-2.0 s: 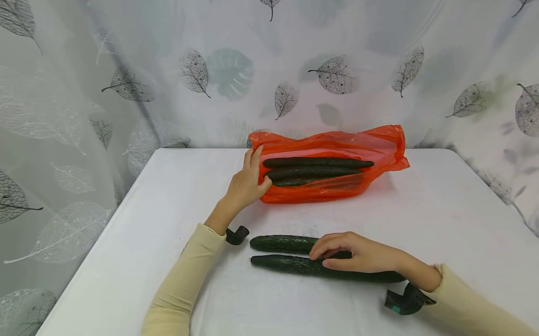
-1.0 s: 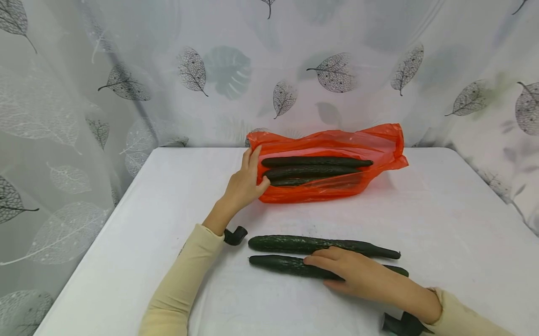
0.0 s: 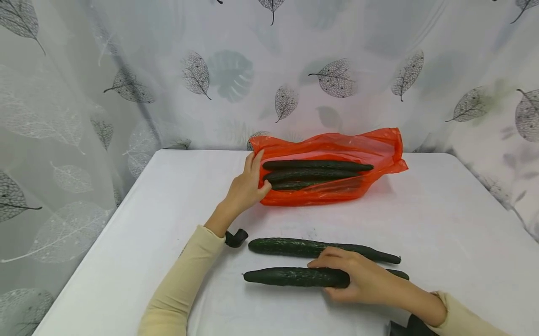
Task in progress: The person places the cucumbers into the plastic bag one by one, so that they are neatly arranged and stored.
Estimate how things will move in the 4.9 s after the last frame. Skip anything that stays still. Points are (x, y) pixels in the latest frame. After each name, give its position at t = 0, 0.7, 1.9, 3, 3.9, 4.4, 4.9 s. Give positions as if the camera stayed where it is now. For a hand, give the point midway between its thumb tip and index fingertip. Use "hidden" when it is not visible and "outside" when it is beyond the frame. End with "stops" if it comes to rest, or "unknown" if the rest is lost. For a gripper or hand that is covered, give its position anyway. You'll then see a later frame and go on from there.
dark green cucumber: (325, 277) (329, 246) (334, 190) (324, 165) (319, 160) (315, 158) (317, 155)
right hand: (318, 280) (327, 247) (330, 192) (320, 167) (313, 161) (312, 158) (317, 155)

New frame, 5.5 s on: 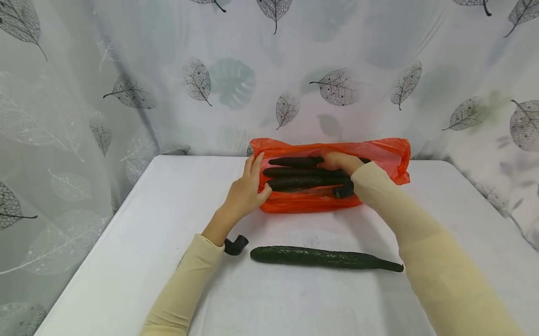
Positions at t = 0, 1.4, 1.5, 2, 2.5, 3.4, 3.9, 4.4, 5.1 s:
right hand: (315, 162) (321, 169) (322, 169) (325, 173) (320, 184) (322, 234) (321, 254) (321, 261) (328, 257)

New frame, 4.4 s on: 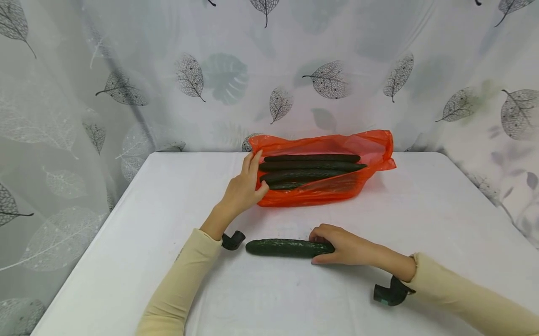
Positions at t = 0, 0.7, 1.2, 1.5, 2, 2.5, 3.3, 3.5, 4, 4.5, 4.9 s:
dark green cucumber: (320, 248) (326, 245) (331, 230) (328, 215) (323, 193) (314, 168) (309, 158) (310, 160) (314, 149) (311, 162) (313, 162)
right hand: (314, 254) (321, 249) (328, 233) (329, 218) (323, 194) (317, 170) (304, 158) (305, 159) (309, 149) (307, 163) (313, 164)

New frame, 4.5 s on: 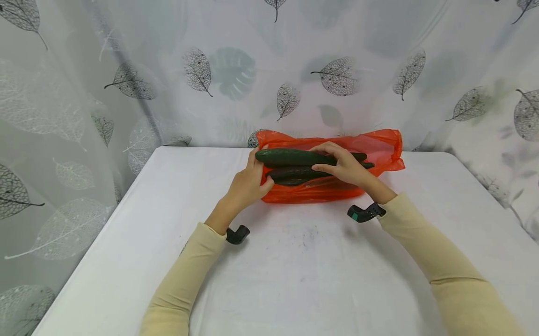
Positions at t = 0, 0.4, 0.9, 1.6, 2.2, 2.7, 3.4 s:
dark green cucumber: (318, 160) (321, 160) (320, 171) (319, 178) (319, 176) (320, 182) (319, 185)
right hand: (314, 160) (321, 161) (323, 172) (319, 180) (318, 177) (321, 186) (323, 191)

